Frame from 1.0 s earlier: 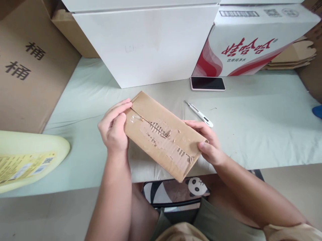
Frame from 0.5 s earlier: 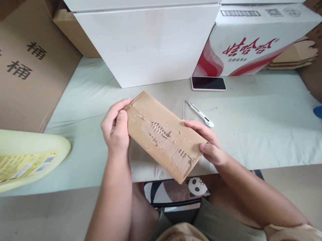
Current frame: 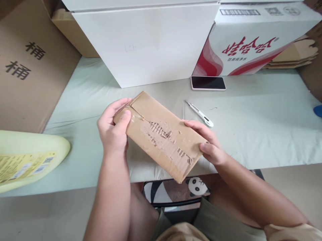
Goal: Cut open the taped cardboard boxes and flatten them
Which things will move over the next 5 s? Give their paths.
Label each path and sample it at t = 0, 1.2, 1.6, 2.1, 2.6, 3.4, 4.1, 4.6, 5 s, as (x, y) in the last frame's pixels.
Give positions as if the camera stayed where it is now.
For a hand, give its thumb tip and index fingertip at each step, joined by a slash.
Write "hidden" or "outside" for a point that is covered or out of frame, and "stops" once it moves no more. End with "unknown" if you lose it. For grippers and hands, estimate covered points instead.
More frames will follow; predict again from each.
small brown cardboard box with torn surface: (162, 137) (144, 118) (162, 94) (170, 114) (155, 132) (160, 144) (167, 140) stops
white utility knife: (200, 114) (200, 114) (200, 114) (200, 114) (200, 114) (197, 112) (187, 145) (179, 137) (174, 137)
left hand: (131, 110)/(127, 100) (120, 113)/(133, 119) (129, 107)/(144, 121) (157, 129)/(158, 143) (128, 114)/(119, 97) (135, 118)/(130, 105) (148, 120)/(140, 105) stops
right hand: (198, 145)/(185, 125) (190, 144)/(181, 122) (186, 144)/(181, 120) (201, 132)/(194, 131) (191, 149)/(178, 135) (203, 119)/(200, 117) (186, 146)/(168, 130) (179, 141)/(171, 133) (177, 143)/(167, 132)

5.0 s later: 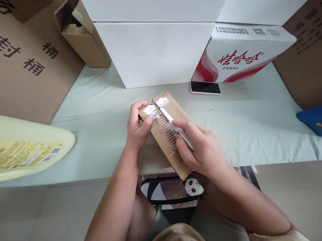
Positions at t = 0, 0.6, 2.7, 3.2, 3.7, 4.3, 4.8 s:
small brown cardboard box with torn surface: (167, 134) (165, 133) (140, 136) (151, 128) (171, 103) (167, 101) (169, 108)
white utility knife: (176, 128) (173, 127) (185, 110) hidden hidden hidden hidden
right hand: (178, 133)/(170, 125) (177, 135)/(169, 127) (185, 126)/(178, 136) (189, 140)/(181, 113) (178, 134)/(178, 127) (182, 124)/(191, 110) (206, 108)/(201, 113)

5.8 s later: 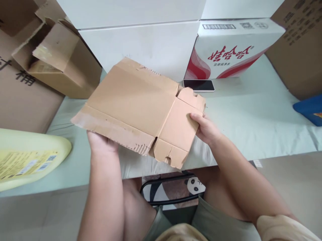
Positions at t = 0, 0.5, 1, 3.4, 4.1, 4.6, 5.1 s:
small brown cardboard box with torn surface: (143, 110) (144, 101) (143, 98) hidden hidden hidden hidden
small brown cardboard box with clear tape: (64, 64) (64, 64) (64, 64) (64, 64) (54, 69) (82, 81) (155, 120)
left hand: (87, 103)/(97, 94) (113, 109)/(111, 108) (107, 108)/(109, 104) (101, 104)/(124, 107) (19, 125)/(61, 122) (41, 134)/(60, 132) (103, 113)/(111, 106)
right hand: (189, 113)/(186, 114) (188, 111)/(190, 117) (174, 127)/(178, 131) (242, 83)/(244, 82) (69, 91)/(47, 77) (88, 92)/(86, 74) unknown

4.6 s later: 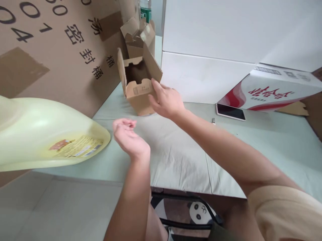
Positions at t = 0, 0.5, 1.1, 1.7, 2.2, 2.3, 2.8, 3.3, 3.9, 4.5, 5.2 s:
white utility knife: (213, 122) (213, 122) (213, 122) (213, 122) (213, 122) (213, 122) (213, 122) (213, 122) (213, 122) (216, 127) (237, 128)
small brown cardboard box with clear tape: (140, 84) (195, 133) (203, 142) (203, 140) (204, 141) (204, 140) (203, 140) (204, 141) (204, 140) (201, 141) (200, 140)
left hand: (116, 123)/(126, 124) (170, 118)/(167, 112) (186, 120)/(181, 111) (191, 122)/(184, 112) (186, 121)/(190, 116) (185, 121)/(190, 116) (186, 121)/(189, 116) (189, 121)/(188, 113) (187, 122)/(196, 118) (186, 121)/(195, 119) (186, 122)/(193, 119)

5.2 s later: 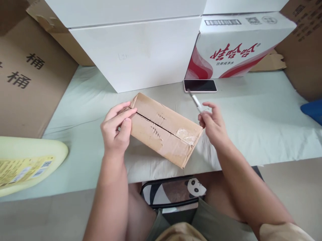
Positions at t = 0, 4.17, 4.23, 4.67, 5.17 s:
white utility knife: (200, 106) hidden (247, 187) (236, 182) (236, 177)
left hand: (128, 116)/(137, 110) (127, 121)/(122, 102) (128, 121)/(123, 102) (129, 120)/(125, 103) (126, 122)/(120, 103)

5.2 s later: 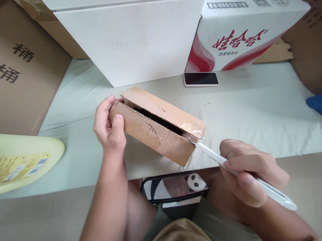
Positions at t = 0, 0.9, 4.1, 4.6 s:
white utility knife: (244, 175) hidden (213, 109) (213, 109)
small brown cardboard box with clear tape: (158, 126) (153, 130) (149, 136) (162, 122)
left hand: (122, 117)/(114, 96) (91, 112)/(107, 125) unknown

